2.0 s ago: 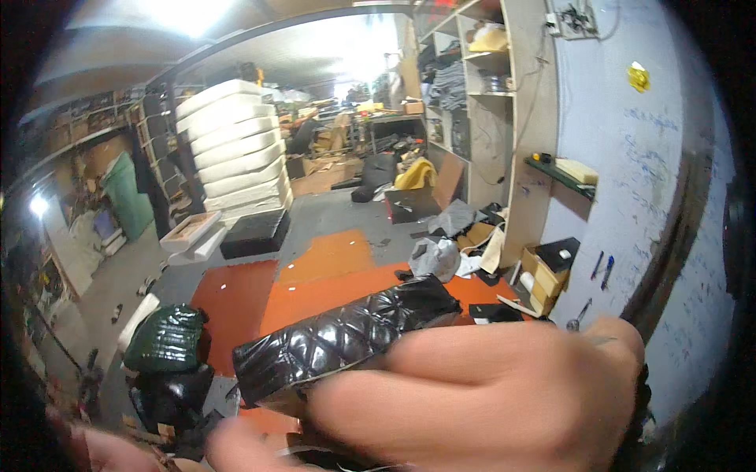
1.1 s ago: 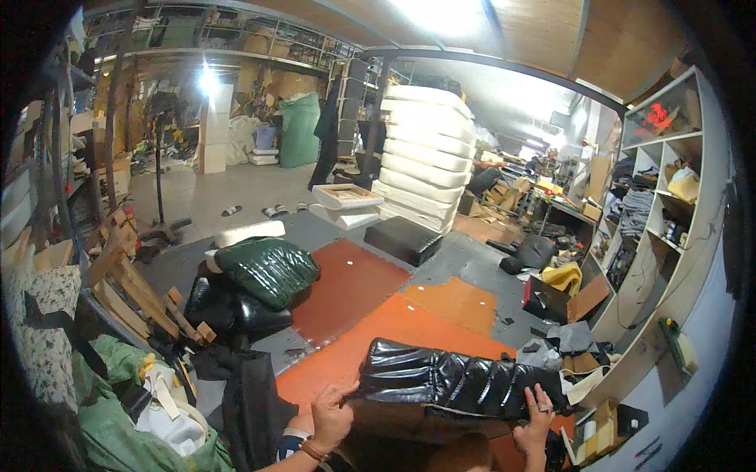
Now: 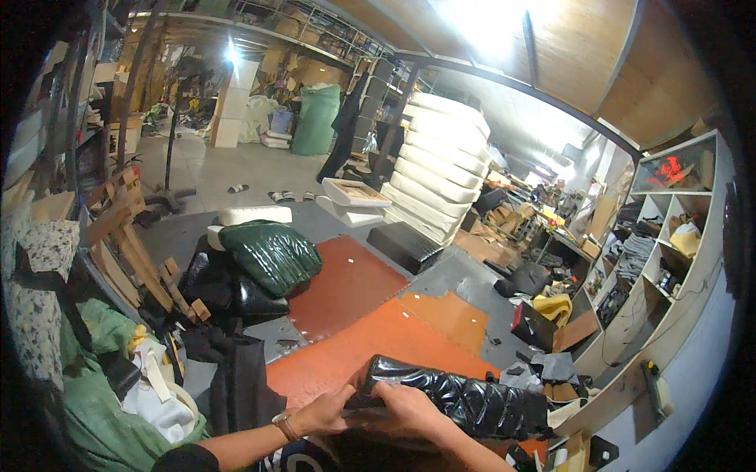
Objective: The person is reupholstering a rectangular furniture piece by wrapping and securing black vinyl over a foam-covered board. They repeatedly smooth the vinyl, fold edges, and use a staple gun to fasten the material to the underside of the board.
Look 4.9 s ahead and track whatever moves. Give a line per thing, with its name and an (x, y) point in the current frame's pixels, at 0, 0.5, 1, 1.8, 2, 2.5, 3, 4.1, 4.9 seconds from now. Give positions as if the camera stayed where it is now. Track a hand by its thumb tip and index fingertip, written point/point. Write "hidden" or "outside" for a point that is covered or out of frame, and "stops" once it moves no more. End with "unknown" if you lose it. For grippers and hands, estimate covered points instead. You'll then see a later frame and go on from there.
black vinyl upholstered board: (449, 411) (454, 408) (432, 402) (476, 405) (480, 406) (465, 403) (452, 407) (468, 397) (474, 381)
left hand: (359, 417)/(356, 400) (345, 418)/(344, 409) (329, 395)/(334, 377) (497, 440)/(502, 436) (503, 437)/(509, 431) (506, 458)/(500, 432) (500, 444)/(500, 443) (529, 439)/(540, 415) (525, 418)/(538, 395)
right hand: (364, 415)/(378, 395) (378, 422)/(384, 407) (524, 414)/(533, 402) (510, 458)/(520, 447) (514, 460)/(522, 447) (500, 457)/(515, 445) (496, 467)/(492, 469) (509, 442)/(496, 441) outside

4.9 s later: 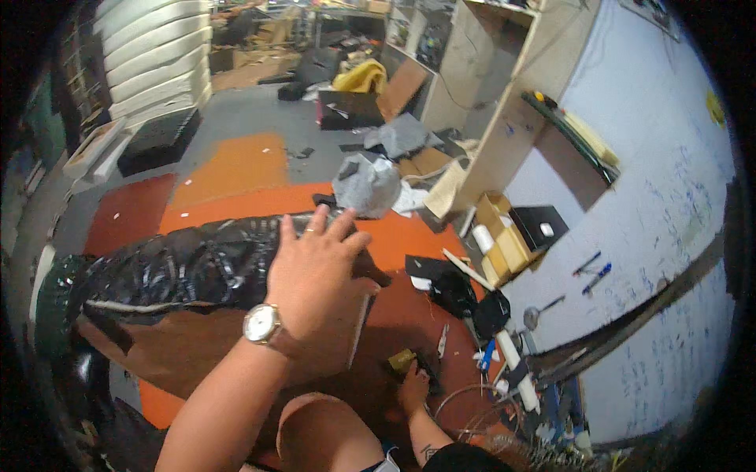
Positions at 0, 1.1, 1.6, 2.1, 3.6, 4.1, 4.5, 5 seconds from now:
black vinyl upholstered board: (224, 301) (212, 309) (226, 324) (191, 319) (145, 371) (138, 350) (144, 322) (144, 316)
yellow pneumatic staple gun: (411, 368) (424, 328) (457, 289) hidden outside stops
left hand: (367, 289)/(361, 236) (370, 285)/(366, 237) (393, 297)/(365, 251) (104, 311)/(109, 306) (141, 417)/(113, 374) (143, 413)/(107, 371) (123, 375)/(92, 336) (120, 365)/(89, 328)
right hand: (394, 388)/(416, 363) (400, 347)/(401, 347) (421, 304)/(425, 294) (310, 234)/(330, 236) (165, 441)/(199, 466) (230, 386)/(227, 371) (402, 412)/(413, 394) (366, 385)/(373, 367)

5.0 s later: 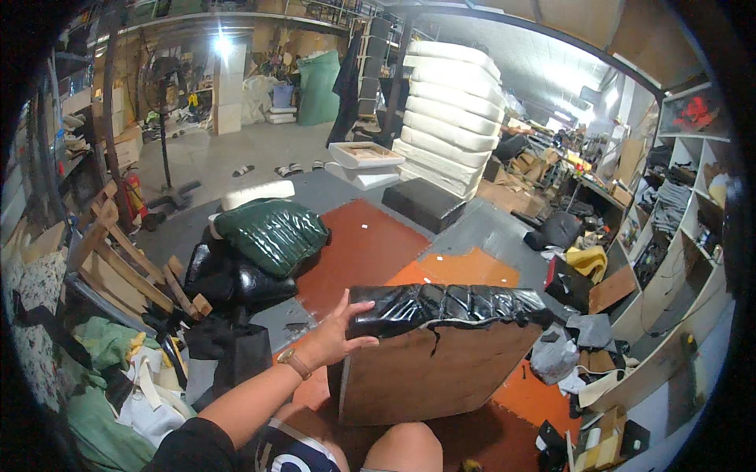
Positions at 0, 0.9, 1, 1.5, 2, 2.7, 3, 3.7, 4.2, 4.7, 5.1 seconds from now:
black vinyl upholstered board: (437, 340) (437, 341) (438, 342) (442, 351) (460, 415) (468, 395) (476, 399) (469, 408) (465, 399) (462, 404) (481, 387)
yellow pneumatic staple gun: (471, 466) (389, 372) (386, 371) (465, 430) hidden hidden hidden hidden outside stops
left hand: (373, 344)/(370, 302) (365, 346)/(375, 308) (364, 347)/(376, 308) (373, 374)/(370, 329) (383, 465)/(378, 431) (358, 379)/(367, 333) (443, 417)/(466, 401) (467, 405)/(469, 399) (473, 421)/(469, 389) (462, 414)/(454, 408) (486, 400)/(486, 398)
right hand: outside (375, 385)/(387, 366) (375, 388)/(385, 368) (451, 437)/(458, 432) (545, 451)/(554, 448) (553, 426)/(563, 425) (483, 439)/(498, 414) (491, 411)/(490, 407) (474, 416)/(494, 394) (482, 421)/(485, 416) (508, 408)/(513, 399)

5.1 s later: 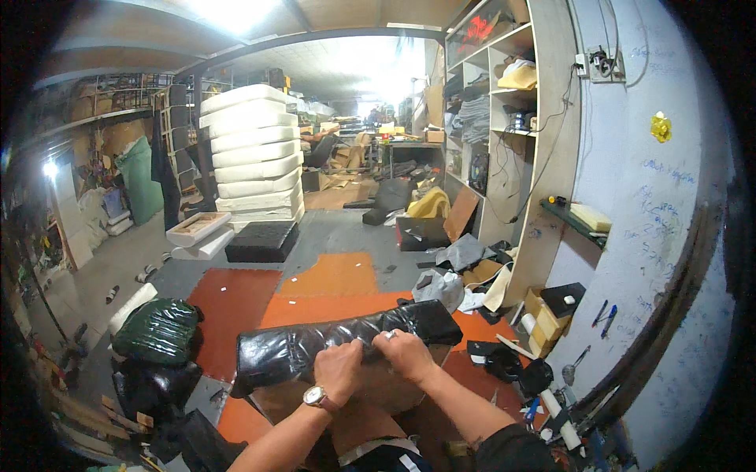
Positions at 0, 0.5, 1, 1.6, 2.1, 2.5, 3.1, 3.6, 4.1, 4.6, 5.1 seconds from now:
black vinyl upholstered board: (346, 352) (347, 347) (342, 340) (329, 340) (330, 345) (330, 344) (322, 350) (339, 355) (343, 365) stops
yellow pneumatic staple gun: (457, 451) (457, 451) (457, 451) (466, 453) (386, 356) (365, 354) (424, 421) hidden hidden hidden hidden
left hand: (356, 358)/(354, 357) (345, 316)/(330, 302) (339, 340)/(322, 297) (356, 337)/(332, 298) (353, 341)/(334, 300) (341, 333)/(333, 300) (332, 341)/(333, 309) (394, 363)/(385, 319) (387, 357)/(390, 330) (389, 358)/(392, 336) (415, 350)/(389, 312)
right hand: (386, 355)/(380, 346) (363, 365)/(358, 353) (405, 407)/(410, 398) (459, 465)/(477, 454) (386, 377)/(394, 371) (362, 374)/(372, 364) (417, 425)/(434, 422) (415, 355)/(403, 358) (409, 349)/(400, 360) (417, 356)/(413, 379) (406, 368)/(407, 390)

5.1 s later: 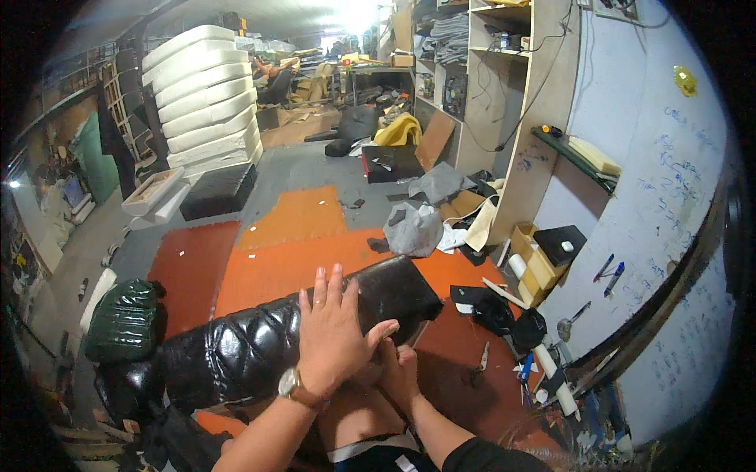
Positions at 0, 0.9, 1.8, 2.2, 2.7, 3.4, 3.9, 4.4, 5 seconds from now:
black vinyl upholstered board: (298, 345) (296, 311) (291, 320) (293, 317) (297, 320) (289, 323) (290, 321) (291, 320) (302, 317)
yellow pneumatic staple gun: hidden (430, 429) (388, 325) (439, 381) (437, 386) (435, 399) (437, 375) (415, 304) (434, 364)
left hand: (389, 326)/(350, 276) (352, 283)/(323, 243) (347, 285)/(334, 252) (345, 290)/(350, 254) (356, 289)/(375, 255) (362, 303)/(385, 274) unknown
right hand: (380, 340)/(385, 364) (422, 438)/(434, 431) (373, 339)/(380, 334) (421, 385)/(431, 376) (384, 276)/(379, 276) (424, 409)/(435, 402) (425, 375)/(428, 371) (401, 323)/(406, 311) (426, 375)/(440, 362)

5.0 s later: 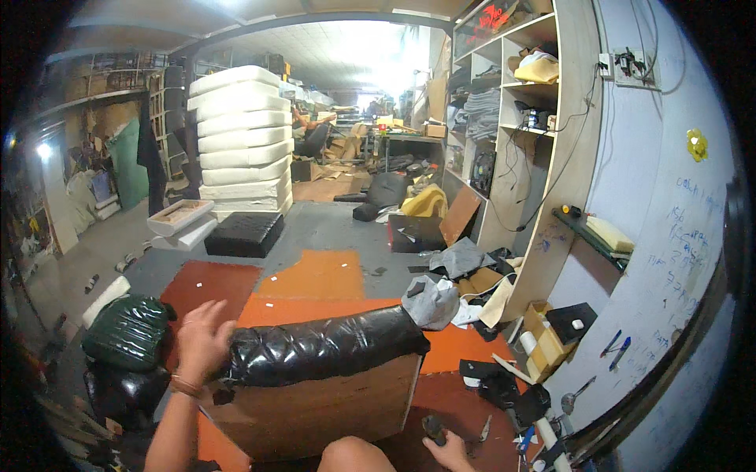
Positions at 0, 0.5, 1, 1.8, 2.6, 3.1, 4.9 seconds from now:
black vinyl upholstered board: (317, 375) (318, 377) (312, 377) (301, 375) (296, 377) (293, 375) (302, 410)
yellow pneumatic staple gun: (435, 431) hidden hidden outside (407, 386) (378, 385) outside
left hand: (231, 325)/(220, 303) (214, 344)/(212, 339) (315, 372)/(307, 323) (327, 375)/(347, 350) (330, 381)/(351, 357) (332, 383)/(345, 363) (263, 378)/(255, 360)
right hand: (426, 441)/(440, 430) (390, 373)/(396, 373) (347, 355)/(345, 362) outside (390, 401)/(395, 393) (364, 399)/(370, 385) (295, 409)/(290, 417)

